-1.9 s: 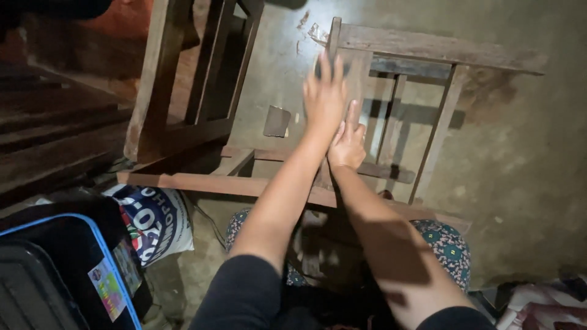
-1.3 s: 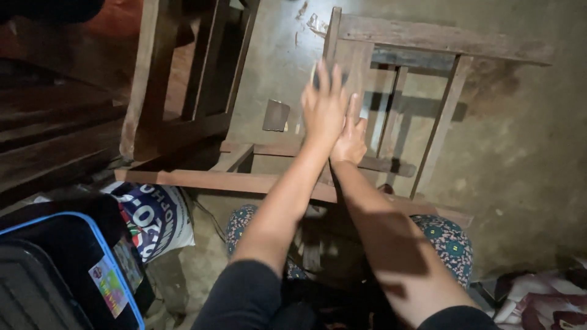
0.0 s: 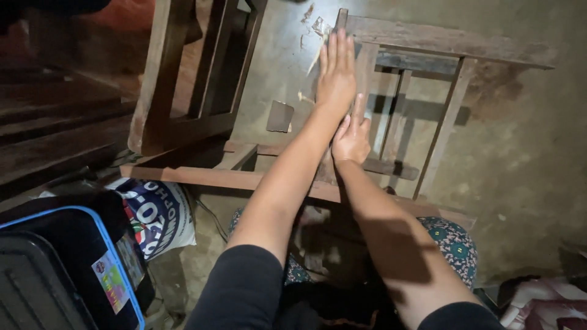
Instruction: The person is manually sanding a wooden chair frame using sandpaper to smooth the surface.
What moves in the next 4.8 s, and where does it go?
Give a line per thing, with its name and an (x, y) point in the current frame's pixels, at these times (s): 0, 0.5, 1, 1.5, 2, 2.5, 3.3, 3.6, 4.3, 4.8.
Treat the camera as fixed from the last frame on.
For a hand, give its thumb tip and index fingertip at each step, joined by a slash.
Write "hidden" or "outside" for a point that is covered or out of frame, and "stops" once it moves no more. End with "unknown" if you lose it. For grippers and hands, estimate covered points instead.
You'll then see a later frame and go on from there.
large folded gray sandpaper sheet: (328, 70) (332, 52) (332, 53) (329, 71) (313, 145) (306, 166) (315, 141) (308, 194) (306, 128) (314, 142)
left hand: (338, 72)/(349, 37) (335, 57)/(346, 16) (349, 49)/(354, 18) (352, 70)/(351, 41) (328, 154)/(331, 127) (322, 171)/(328, 149) (337, 141)/(334, 118) (323, 197)/(327, 176) (309, 131)/(310, 112) (333, 138)/(330, 119)
right hand: (349, 115)/(362, 96) (349, 115)/(362, 95) (349, 113)/(363, 95) (350, 114)/(362, 94) (355, 119)/(365, 96) (360, 115)/(367, 103) (358, 156)/(357, 163) stops

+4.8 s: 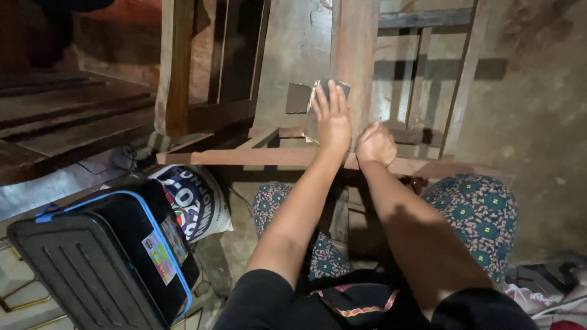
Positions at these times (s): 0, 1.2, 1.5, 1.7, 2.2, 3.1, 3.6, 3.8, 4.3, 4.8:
large folded gray sandpaper sheet: (326, 112) (319, 130) (322, 131) (323, 112) (325, 81) (319, 136) (319, 150) (324, 94) (318, 130) (322, 131)
left hand: (345, 106)/(339, 86) (336, 130)/(336, 109) (332, 130)/(334, 107) (336, 106)/(338, 86) (338, 72)/(336, 50) (330, 135)/(334, 114) (334, 151)/(341, 133) (338, 89)/(339, 66) (332, 126)/(336, 105) (338, 133)/(342, 114)

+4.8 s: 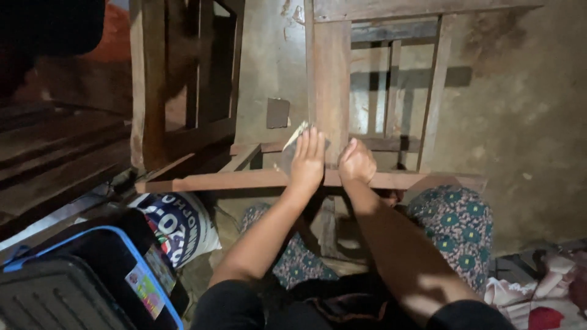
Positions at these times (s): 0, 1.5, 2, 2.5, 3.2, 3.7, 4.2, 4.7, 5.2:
large folded gray sandpaper sheet: (303, 151) (301, 45) (300, 80) (298, 88) (300, 100) (303, 135) (300, 169) (299, 174) (296, 183)
left hand: (319, 152)/(321, 134) (320, 30)/(319, 10) (311, 76)/(317, 47) (317, 80)/(318, 59) (312, 93)/(311, 73) (321, 132)/(325, 113) (313, 165)/(320, 147) (316, 174)/(323, 158) (312, 184)/(318, 168)

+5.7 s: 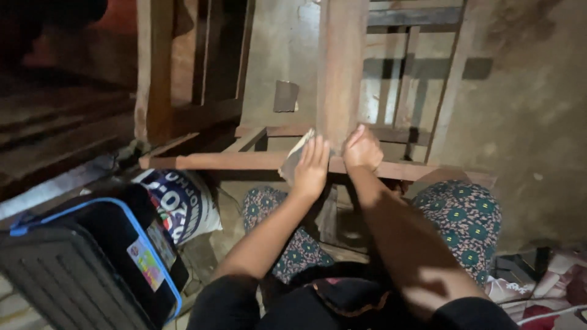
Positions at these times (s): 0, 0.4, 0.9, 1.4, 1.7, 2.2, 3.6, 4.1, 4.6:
large folded gray sandpaper sheet: (305, 158) (316, 79) (311, 77) (310, 80) (314, 124) (315, 78) (339, 165) (397, 155) (359, 134)
left hand: (322, 159)/(328, 143) (325, 81)/(329, 55) (327, 73)/(325, 51) (323, 76)/(323, 52) (330, 125)/(337, 106) (331, 76)/(332, 54) (328, 150)/(321, 138) (310, 124)/(308, 135) (297, 130)/(299, 139)
right hand: (360, 125)/(358, 138) (365, 126)/(356, 138) (360, 124)/(359, 137) (359, 125)/(358, 139) (360, 125)/(359, 140) (359, 125)/(360, 138) (328, 162)/(355, 143) (388, 144)/(397, 138) (353, 149)/(340, 130)

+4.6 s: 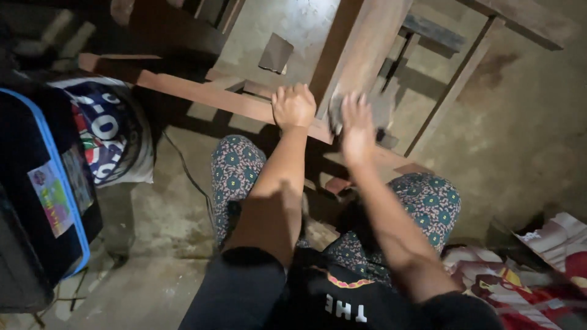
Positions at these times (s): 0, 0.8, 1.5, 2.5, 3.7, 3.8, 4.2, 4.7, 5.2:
large folded gray sandpaper sheet: (363, 110) (358, 119) (372, 74) (355, 76) (367, 39) (358, 53) (365, 44) (354, 88) (364, 68)
left hand: (305, 85)/(301, 96) (306, 87)/(303, 97) (306, 86)/(303, 98) (285, 84)/(282, 88) (292, 88)/(289, 78) (294, 89)/(289, 85) (293, 92)/(288, 79) (294, 93)/(290, 88) (295, 94)/(292, 94)
right hand: (351, 124)/(346, 100) (343, 131)/(341, 102) (350, 95)/(356, 57) (334, 96)/(340, 58) (353, 65)/(347, 20) (340, 72)/(341, 36) (344, 61)/(349, 24) (342, 103)/(336, 67) (340, 92)/(345, 54)

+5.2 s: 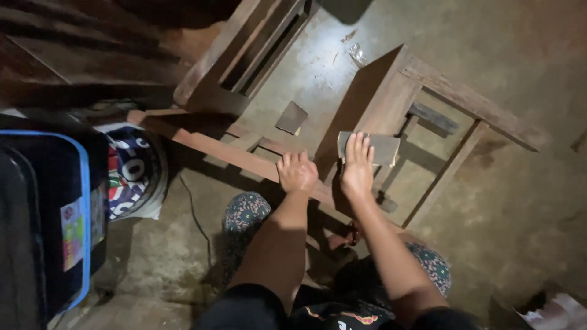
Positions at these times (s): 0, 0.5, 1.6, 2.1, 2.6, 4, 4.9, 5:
large folded gray sandpaper sheet: (369, 148) (374, 139) (389, 106) (406, 79) (411, 81) (346, 196) (348, 181) (349, 175)
left hand: (307, 161)/(304, 161) (307, 160)/(306, 160) (309, 161)/(306, 161) (310, 160)/(307, 161) (310, 163)/(308, 156) (310, 164)/(308, 159) (309, 161)/(307, 148) (309, 161)/(306, 148)
right hand: (347, 165)/(353, 136) (352, 154)/(359, 124) (371, 125)/(375, 89) (391, 102)/(394, 62) (401, 104)/(397, 59) (332, 211)/(328, 185) (340, 200)/(325, 180) (338, 200)/(325, 183)

